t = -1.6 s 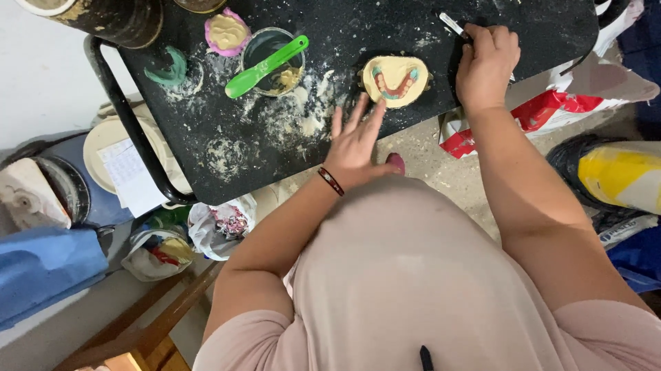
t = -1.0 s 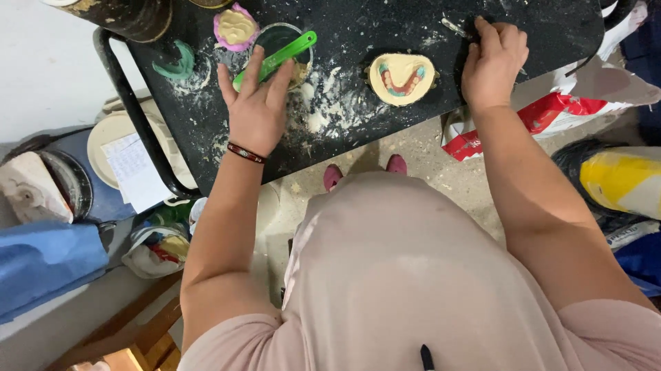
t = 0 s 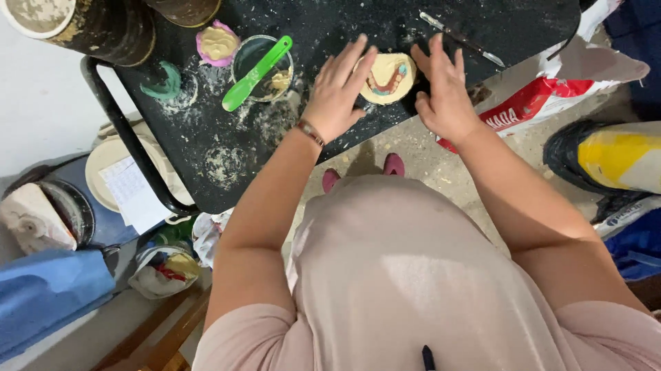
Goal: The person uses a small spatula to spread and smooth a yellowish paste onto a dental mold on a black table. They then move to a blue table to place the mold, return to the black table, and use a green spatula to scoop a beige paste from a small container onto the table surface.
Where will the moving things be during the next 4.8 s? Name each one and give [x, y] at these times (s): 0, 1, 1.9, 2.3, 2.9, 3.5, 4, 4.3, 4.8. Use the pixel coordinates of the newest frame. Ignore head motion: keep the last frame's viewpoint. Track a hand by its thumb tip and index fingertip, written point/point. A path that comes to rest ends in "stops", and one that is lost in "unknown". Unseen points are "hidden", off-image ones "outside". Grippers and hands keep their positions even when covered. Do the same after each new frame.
yellow plaster denture mold in metal flask: [387, 78] [402, 74] [398, 74] [398, 74] [409, 68] [399, 77] stops
left hand: [365, 112]/[374, 50] [388, 124]/[378, 58] [280, 74]/[246, 22] [320, 97]/[273, 25] [421, 100]/[404, 21] [402, 110]/[339, 53] [409, 123]/[373, 46] [406, 125]/[377, 49] [405, 128]/[377, 53]
right hand: [423, 90]/[439, 42] [411, 142]/[431, 95] [310, 114]/[279, 92] [434, 121]/[416, 82] [573, 138]/[603, 99] [439, 87]/[449, 37] [445, 67]/[442, 1] [440, 73]/[427, 24] [457, 93]/[438, 58]

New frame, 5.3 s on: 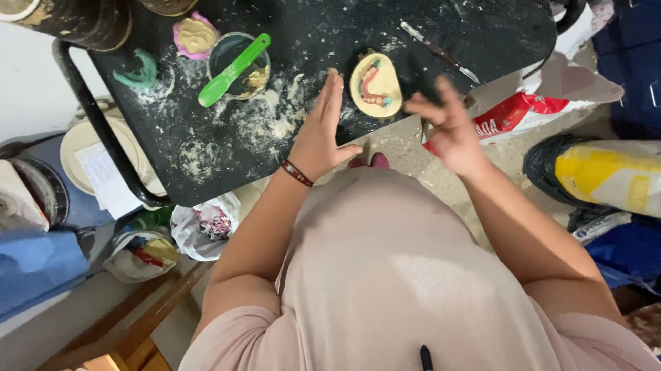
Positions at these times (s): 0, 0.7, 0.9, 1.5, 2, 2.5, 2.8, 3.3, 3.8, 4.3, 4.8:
yellow plaster denture mold in metal flask: [375, 86] [375, 86] [375, 86] [375, 86] [428, 107] outside outside outside outside outside hidden
left hand: [365, 147]/[341, 79] [251, 61]/[214, 25] [264, 78]/[217, 21] [390, 103]/[429, 87] [407, 124]/[450, 93] outside outside outside outside outside outside
right hand: [431, 132]/[440, 80] [286, 111]/[250, 81] [302, 117]/[264, 85] [516, 169]/[554, 127] [613, 232]/outside outside outside outside outside outside outside

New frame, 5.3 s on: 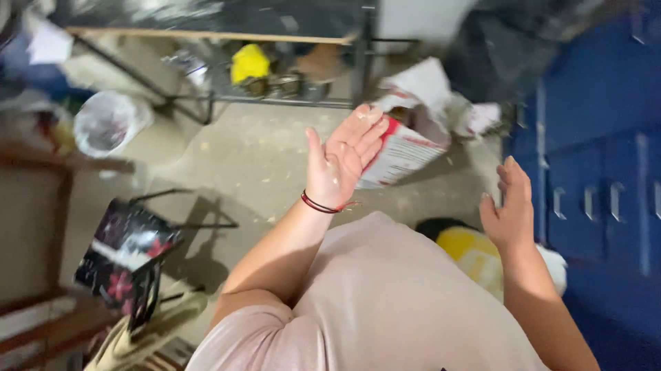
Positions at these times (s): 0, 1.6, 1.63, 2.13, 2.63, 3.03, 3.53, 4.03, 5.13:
left hand: [302, 129]/[366, 107] outside outside outside unknown
right hand: [490, 196]/[513, 161] [9, 22]/[29, 15] [7, 26]/[22, 16] outside outside outside outside outside outside

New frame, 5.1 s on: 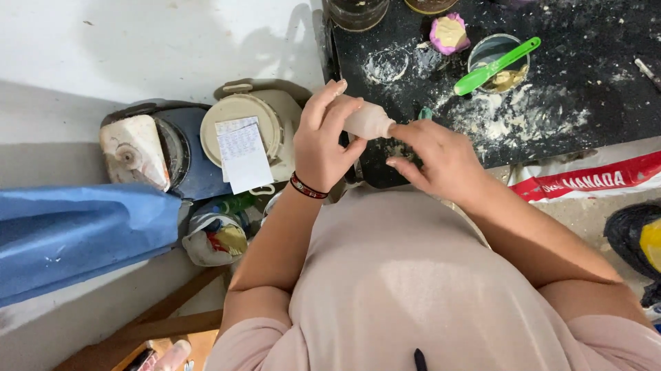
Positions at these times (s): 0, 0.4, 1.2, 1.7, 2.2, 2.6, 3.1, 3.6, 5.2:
small pinkish plastic bottle: [362, 118] [372, 124] [368, 117] [363, 111] [359, 138] [348, 170] [349, 177] [314, 235] hidden
left hand: [360, 125]/[359, 103] [377, 115]/[390, 119] [381, 106]/[387, 111] [361, 117]/[364, 93] [373, 154]/[359, 125] [360, 185]/[345, 157] [365, 191]/[345, 161] [337, 238]/[304, 231] unknown
right hand: [392, 157]/[392, 131] [391, 155]/[390, 140] [379, 148]/[378, 131] [379, 152]/[374, 115] [381, 87]/[394, 55] [360, 89]/[388, 54] [352, 103]/[370, 75] [344, 143]/[359, 144] [352, 243]/[338, 227]

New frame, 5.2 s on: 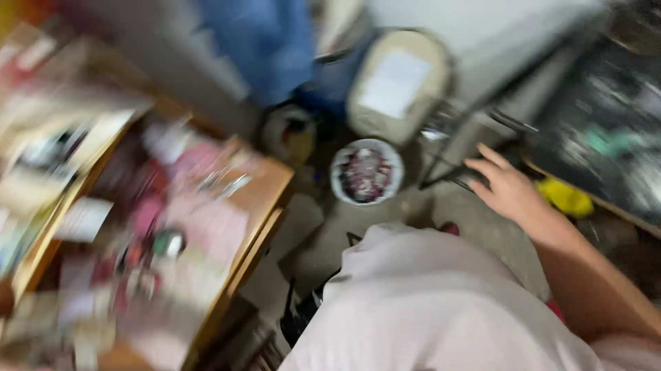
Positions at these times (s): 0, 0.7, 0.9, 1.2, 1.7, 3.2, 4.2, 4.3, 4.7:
green plastic spatula: hidden outside outside outside outside outside [638, 124] [636, 124] outside
small gray mixing bowl: outside outside outside outside outside outside outside outside [548, 91]
right hand: [475, 184]/[470, 165] outside outside outside outside outside [651, 133]/[635, 112] [655, 131]/[631, 115] outside

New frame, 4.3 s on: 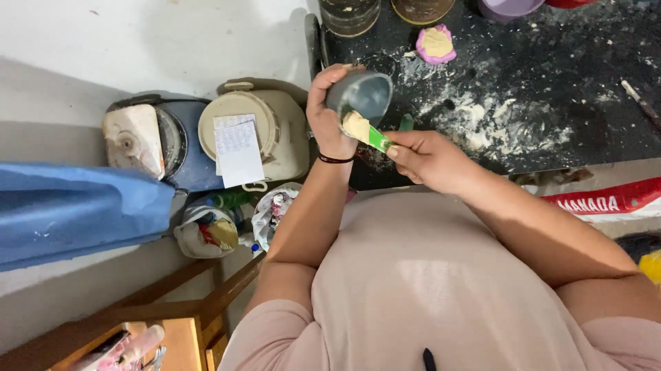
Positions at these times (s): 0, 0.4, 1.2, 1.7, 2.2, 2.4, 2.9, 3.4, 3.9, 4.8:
green plastic spatula: [381, 142] [403, 51] [398, 64] [404, 69] [415, 73] [409, 75] [391, 81] [400, 68] [367, 118] [388, 104]
small gray mixing bowl: [362, 103] [307, 147] [316, 159] [323, 157] [323, 157] [326, 157] [323, 157] [325, 160] [341, 121] [363, 115]
left hand: [329, 103]/[341, 77] [269, 154]/[283, 129] [283, 164]/[298, 139] [290, 160]/[302, 137] [287, 155]/[304, 134] [290, 156]/[306, 136] [286, 158]/[304, 138] [288, 159]/[302, 138] [301, 108]/[323, 99] [341, 108]/[348, 78]
right hand: [391, 150]/[371, 138] [418, 75]/[414, 58] [428, 81]/[404, 57] [430, 87]/[409, 63] [422, 92]/[420, 78] [419, 88]/[415, 73] [408, 92]/[393, 76] [423, 84]/[403, 63] [393, 119]/[369, 111] [415, 116]/[393, 98]

